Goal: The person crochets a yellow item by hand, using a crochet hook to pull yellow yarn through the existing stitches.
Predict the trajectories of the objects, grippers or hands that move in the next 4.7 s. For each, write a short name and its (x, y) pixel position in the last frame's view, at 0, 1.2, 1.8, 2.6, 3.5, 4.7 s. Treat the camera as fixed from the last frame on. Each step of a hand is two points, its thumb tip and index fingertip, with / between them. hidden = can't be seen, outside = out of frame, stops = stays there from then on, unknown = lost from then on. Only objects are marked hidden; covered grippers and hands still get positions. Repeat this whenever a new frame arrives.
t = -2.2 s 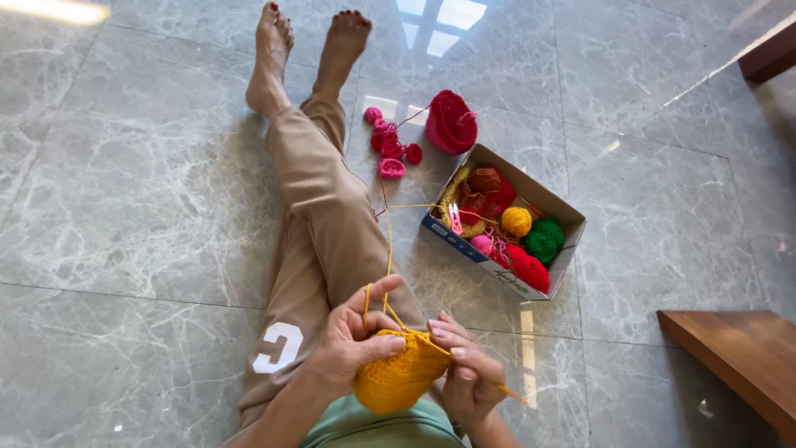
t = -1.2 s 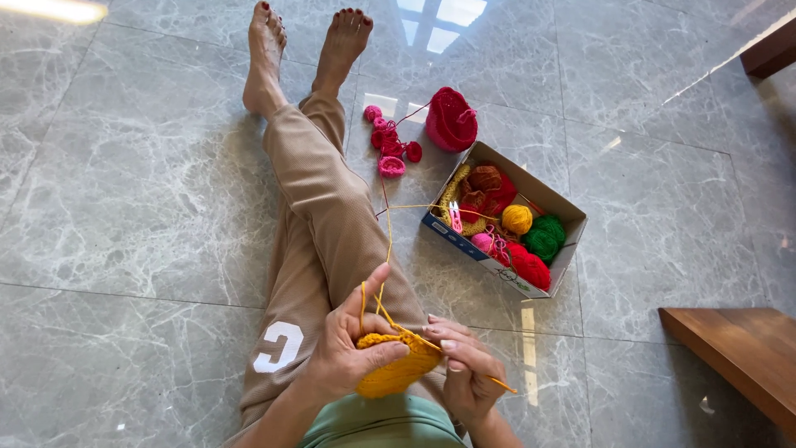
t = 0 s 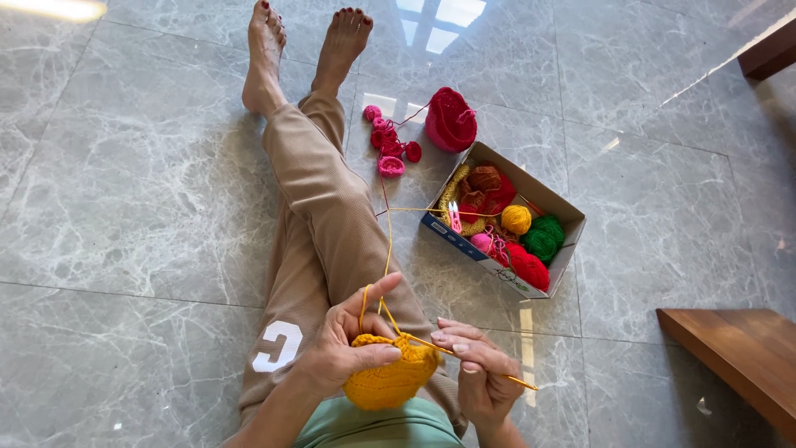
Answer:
yellow crocheted piece: (391, 375) (396, 391) (398, 385) (395, 385) (408, 369) (406, 354)
gold crochet hook: (470, 361) (479, 357) (477, 352) (469, 342) (473, 341) (477, 355)
left hand: (394, 357)/(397, 279) (393, 361)/(408, 295) (410, 370)/(411, 287) (404, 363)/(408, 288) (396, 351)/(395, 288) (395, 343)/(397, 289)
right hand: (466, 361)/(457, 351) (488, 360)/(475, 354) (484, 355)/(469, 346) (484, 338)/(467, 339) (482, 340)/(468, 337) (489, 361)/(480, 353)

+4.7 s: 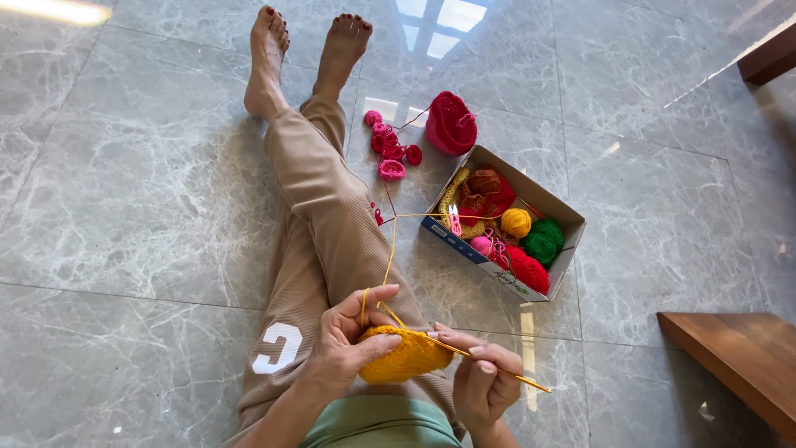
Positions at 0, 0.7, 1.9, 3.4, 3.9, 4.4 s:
yellow crocheted piece: (404, 356) (394, 360) (394, 369) (389, 389) (387, 399) (401, 371)
gold crochet hook: (475, 356) (424, 352) (473, 358) (475, 381) (469, 372) (455, 345)
left hand: (393, 344)/(395, 291) (406, 353)/(385, 275) (392, 355)/(397, 283) (391, 377)/(410, 300) (384, 374)/(411, 303) (402, 355)/(393, 281)
right hand: (487, 362)/(478, 354) (419, 358)/(419, 351) (472, 363)/(462, 348) (470, 390)/(460, 375) (467, 379)/(459, 367) (472, 346)/(456, 341)

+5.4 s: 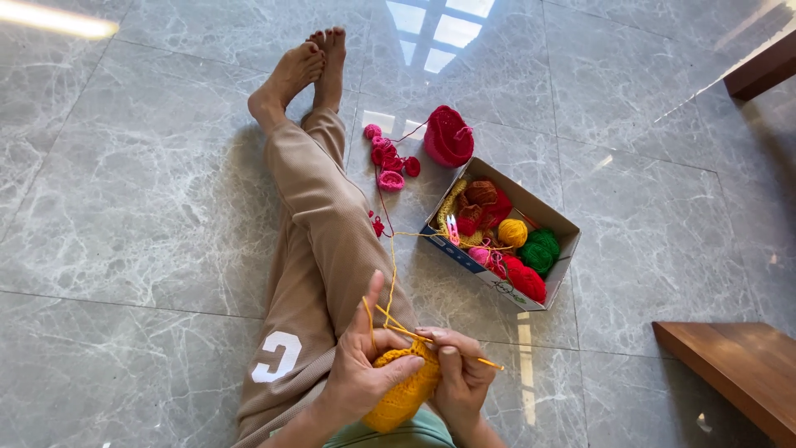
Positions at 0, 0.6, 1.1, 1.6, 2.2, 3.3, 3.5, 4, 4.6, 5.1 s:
yellow crocheted piece: (402, 388) (398, 385) (402, 372) (392, 353) (391, 350) (405, 374) (404, 388) (407, 375) (391, 357) (382, 386)
gold crochet hook: (443, 346) (446, 329) (460, 338) (428, 364) (468, 364) (448, 356) (447, 349) (476, 348) (425, 361) (454, 399)
left hand: (414, 364)/(378, 280) (399, 356)/(390, 284) (394, 355)/(388, 288) (396, 346)/(380, 284) (386, 353)/(391, 297) (408, 359)/(364, 271) (408, 359)/(380, 278) (398, 359)/(366, 269) (398, 351)/(358, 271) (385, 364)/(388, 285)
right hand: (444, 349)/(439, 341) (467, 323)/(451, 325) (475, 337)/(464, 337) (415, 358)/(416, 351) (468, 361)/(461, 358) (441, 354)/(441, 350) (458, 360)/(450, 350) (489, 350)/(473, 346) (415, 360)/(415, 353) (429, 404)/(434, 395)

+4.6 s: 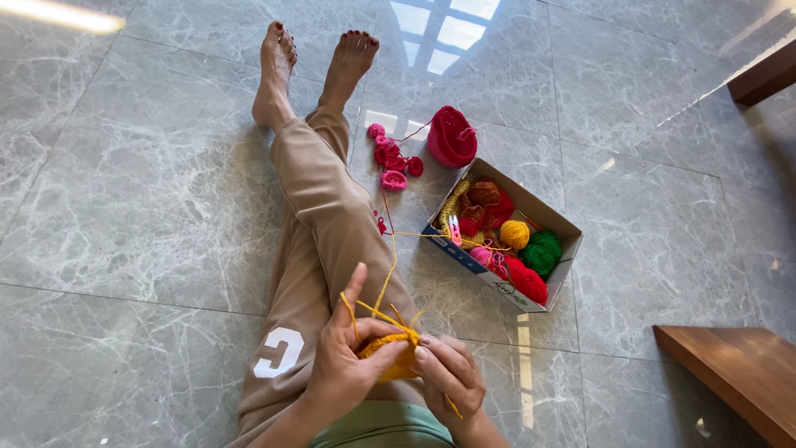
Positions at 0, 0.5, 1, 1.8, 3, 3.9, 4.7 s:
yellow crocheted piece: (393, 357) (384, 386) (403, 365) (413, 411) (414, 380) (405, 377) (404, 384)
gold crochet hook: (427, 361) (456, 400) (464, 368) (477, 372) (457, 367) (477, 375) (463, 364)
left hand: (400, 350)/(361, 270) (386, 363)/(391, 284) (399, 363)/(395, 286) (386, 358)/(399, 296) (424, 361)/(375, 274) (396, 361)/(397, 291) (408, 368)/(413, 300)
right hand: (417, 360)/(417, 353) (430, 405)/(435, 395) (463, 372)/(452, 364) (471, 373)/(462, 374) (460, 374)/(456, 363) (477, 376)/(469, 368) (467, 375)/(460, 359)

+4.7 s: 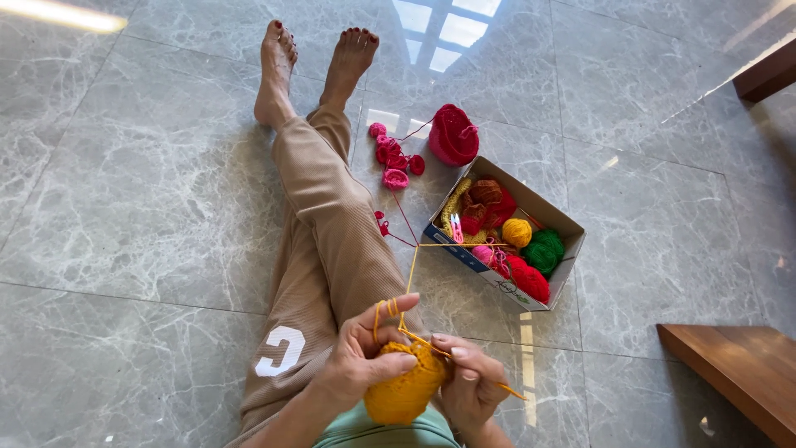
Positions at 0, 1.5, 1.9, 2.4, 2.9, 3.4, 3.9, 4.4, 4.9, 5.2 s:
yellow crocheted piece: (404, 383) (406, 387) (399, 390) (398, 396) (396, 398) (425, 400) (430, 380) (419, 381) (420, 372) (418, 368)
gold crochet hook: (463, 363) (473, 395) (458, 399) (477, 399) (474, 368) (482, 364) (494, 362) (467, 344) (486, 350) (483, 355)
left hand: (408, 367)/(413, 299) (399, 370)/(410, 303) (387, 359)/(402, 306) (398, 379)/(417, 324) (406, 378)/(420, 332) (391, 331)/(392, 313) (410, 378)/(415, 300) (404, 355)/(414, 313) (398, 367)/(411, 320) (398, 363)/(409, 316)
right hand: (467, 374)/(460, 358) (458, 395)/(459, 380) (449, 403)/(453, 388) (474, 405)/(468, 390) (485, 374)/(469, 365) (488, 361)/(473, 361) (486, 358)/(480, 355) (490, 343)/(476, 338) (495, 349)/(479, 347) (481, 353)/(473, 353)

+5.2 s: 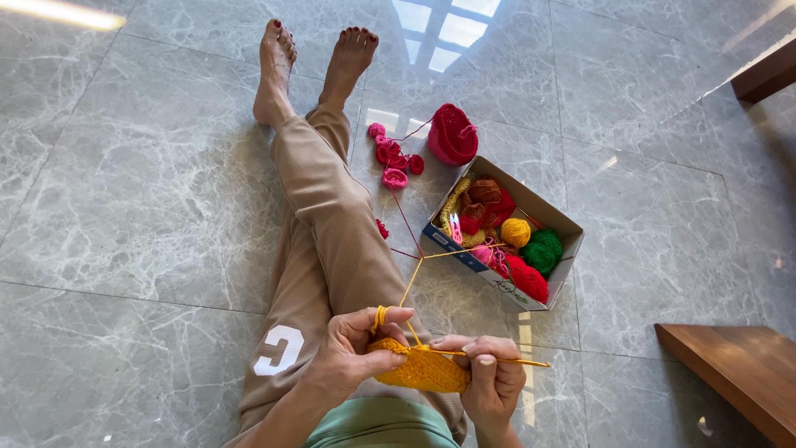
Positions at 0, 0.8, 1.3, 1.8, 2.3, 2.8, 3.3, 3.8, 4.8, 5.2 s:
yellow crocheted piece: (418, 368) (418, 368) (408, 367) (406, 373) (415, 375) (409, 364) (399, 370) (406, 363) (402, 381) (396, 373)
gold crochet hook: (483, 356) (482, 369) (443, 375) (480, 360) (464, 349) (443, 369) (473, 355) (444, 357) (474, 374) (471, 377)
left hand: (397, 363)/(408, 316) (401, 362)/(409, 319) (410, 353)/(411, 300) (391, 363)/(405, 326) (403, 367)/(412, 309) (423, 367)/(407, 294) (394, 355)/(390, 338) (420, 356)/(376, 280) (393, 358)/(394, 278) (396, 363)/(398, 285)
right hand: (481, 353)/(473, 353) (471, 366)/(466, 360) (428, 373)/(433, 366) (493, 360)/(480, 356) (474, 348)/(459, 345) (425, 371)/(435, 361) (485, 355)/(477, 352) (434, 353)/(431, 345) (481, 382)/(471, 367) (467, 382)/(462, 366)

